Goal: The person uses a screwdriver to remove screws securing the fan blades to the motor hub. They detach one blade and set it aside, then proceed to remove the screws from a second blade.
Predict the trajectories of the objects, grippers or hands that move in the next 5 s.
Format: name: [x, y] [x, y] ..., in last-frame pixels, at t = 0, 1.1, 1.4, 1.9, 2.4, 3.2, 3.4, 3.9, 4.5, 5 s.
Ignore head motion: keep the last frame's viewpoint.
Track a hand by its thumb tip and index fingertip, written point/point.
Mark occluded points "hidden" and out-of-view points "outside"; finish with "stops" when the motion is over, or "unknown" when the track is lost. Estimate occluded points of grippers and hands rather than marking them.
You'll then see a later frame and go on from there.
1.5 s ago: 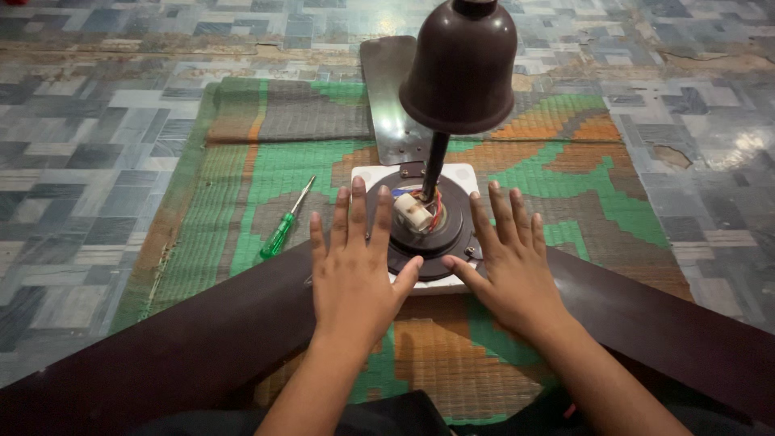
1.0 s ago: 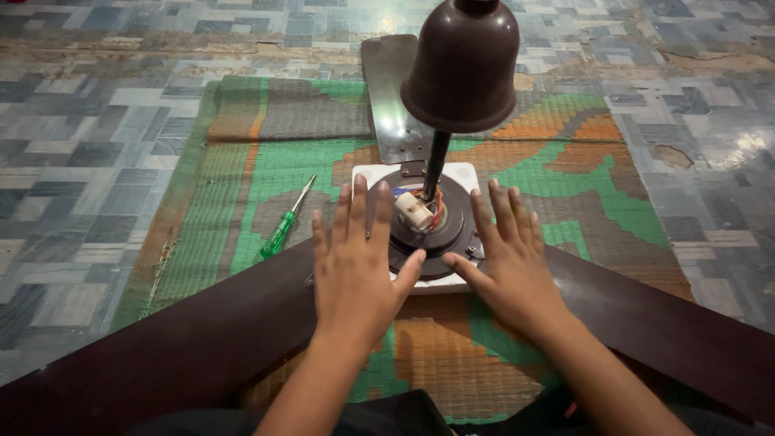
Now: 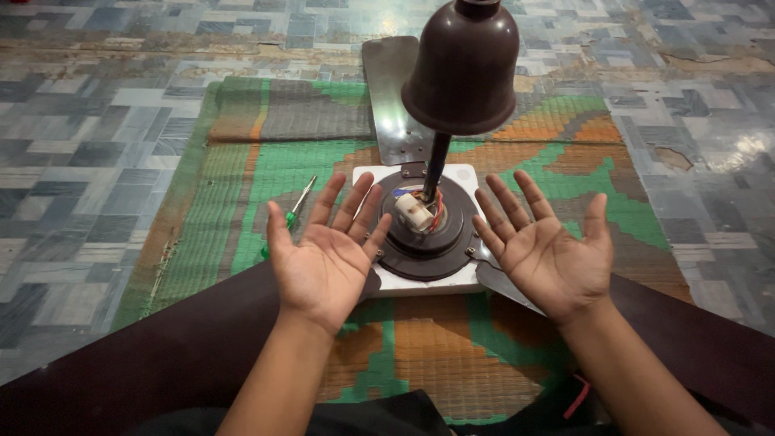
green-handled screwdriver: [291, 218] [291, 218] [291, 218] [291, 218] [291, 218] [291, 218] [291, 218] [256, 215] [261, 214] [247, 192]
left hand: [265, 201]/[342, 177] [272, 199]/[346, 177] [272, 198]/[345, 177] [263, 193]/[327, 172] [280, 187]/[313, 166] [307, 226]/[286, 194] [308, 228]/[294, 206] [314, 234]/[309, 237] [315, 243]/[300, 242] [285, 221]/[295, 208]
right hand: [610, 190]/[516, 173] [598, 191]/[507, 178] [594, 189]/[504, 179] [568, 190]/[488, 186] [477, 202]/[435, 187] [344, 260]/[334, 210] [333, 255]/[329, 210] [334, 252]/[333, 209] [334, 252]/[336, 206] [336, 255]/[339, 205]

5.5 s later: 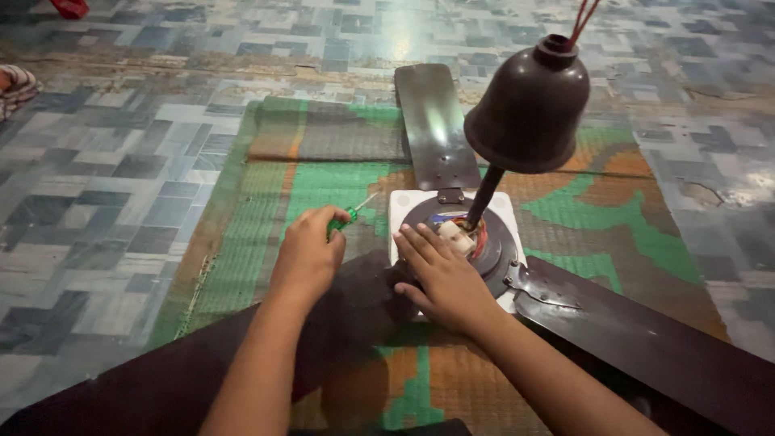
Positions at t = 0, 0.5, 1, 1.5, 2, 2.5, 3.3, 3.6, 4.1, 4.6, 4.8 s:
green-handled screwdriver: [345, 218] [470, 324] hidden hidden hidden [465, 259] hidden hidden [515, 271] stops
left hand: [337, 234]/[343, 218] [348, 253]/[342, 232] [376, 244]/[355, 226] [385, 238]/[363, 226] [400, 237]/[376, 221] [450, 248]/[444, 194] [447, 244]/[459, 207] [447, 236]/[447, 205] [447, 235]/[412, 216] [437, 227]/[416, 207] [439, 235]/[437, 220]
right hand: [398, 288]/[398, 235] [445, 332]/[443, 276] [436, 340]/[430, 291] [440, 334]/[432, 293] [439, 335]/[431, 293] [439, 337]/[430, 294] [438, 338]/[429, 291] [437, 338]/[427, 288] [436, 338]/[428, 293] [439, 335]/[430, 287] [441, 323]/[445, 261]

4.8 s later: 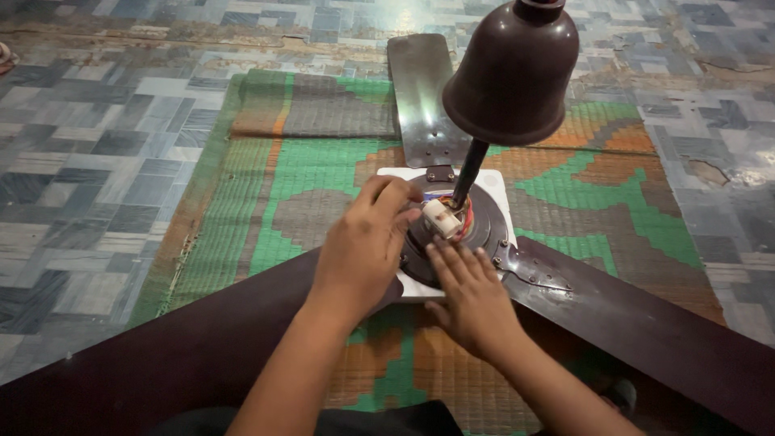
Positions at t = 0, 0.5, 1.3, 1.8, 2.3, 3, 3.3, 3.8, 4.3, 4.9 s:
green-handled screwdriver: [394, 205] [391, 203] [387, 200] [408, 207] hidden hidden hidden hidden hidden [412, 216]
left hand: [415, 209]/[414, 194] [410, 222]/[424, 187] [408, 194]/[376, 170] [429, 210]/[406, 191] [418, 207]/[369, 193] [436, 210]/[414, 186] [438, 198]/[395, 187] [421, 210]/[404, 186] [414, 200]/[404, 167] [442, 215]/[415, 192]

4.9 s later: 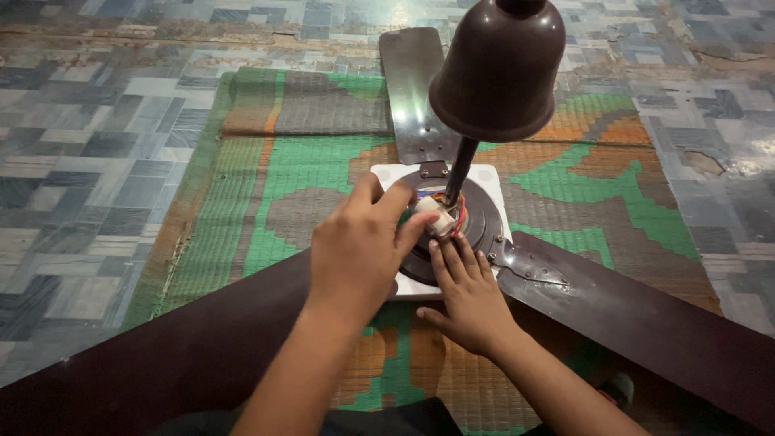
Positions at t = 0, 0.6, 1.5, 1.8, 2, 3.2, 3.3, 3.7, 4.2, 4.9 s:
left hand: [435, 214]/[408, 192] [438, 217]/[419, 194] [433, 213]/[391, 207] [405, 202]/[392, 194] [421, 204]/[384, 210] [418, 213]/[416, 175] [421, 212]/[414, 182] [401, 221]/[396, 148] [418, 222]/[402, 177] [422, 224]/[397, 186]

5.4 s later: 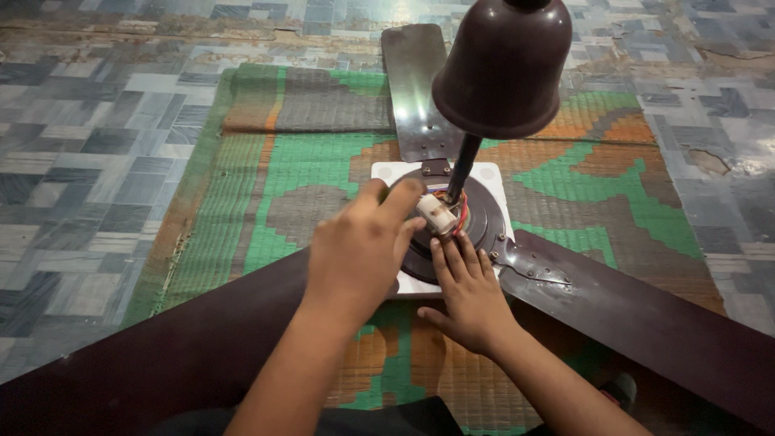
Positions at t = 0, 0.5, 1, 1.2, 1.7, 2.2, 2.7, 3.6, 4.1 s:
left hand: [416, 224]/[411, 186] [423, 220]/[419, 182] [416, 221]/[426, 163] [430, 226]/[410, 179] [422, 218]/[411, 182] [430, 228]/[420, 195] [420, 209]/[411, 179] [413, 222]/[397, 179] [415, 223]/[389, 182]

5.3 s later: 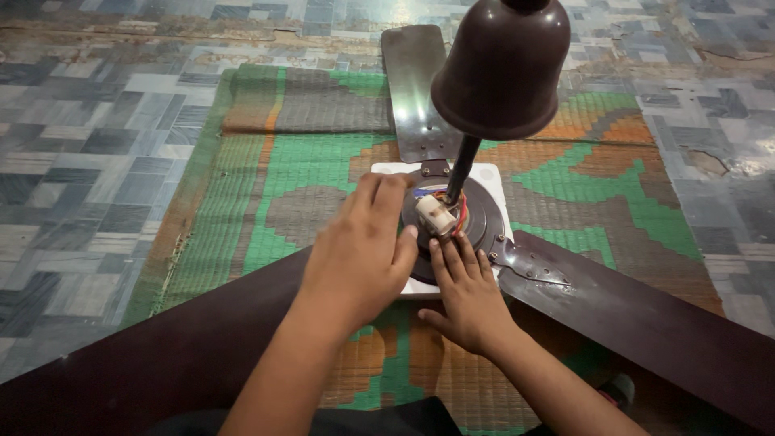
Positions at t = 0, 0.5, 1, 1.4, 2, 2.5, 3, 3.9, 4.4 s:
left hand: [414, 226]/[407, 179] [417, 219]/[388, 199] [436, 231]/[404, 196] [416, 214]/[390, 194] [413, 220]/[410, 191] [406, 231]/[403, 184] [416, 226]/[401, 184] [425, 220]/[408, 203] [423, 228]/[419, 186]

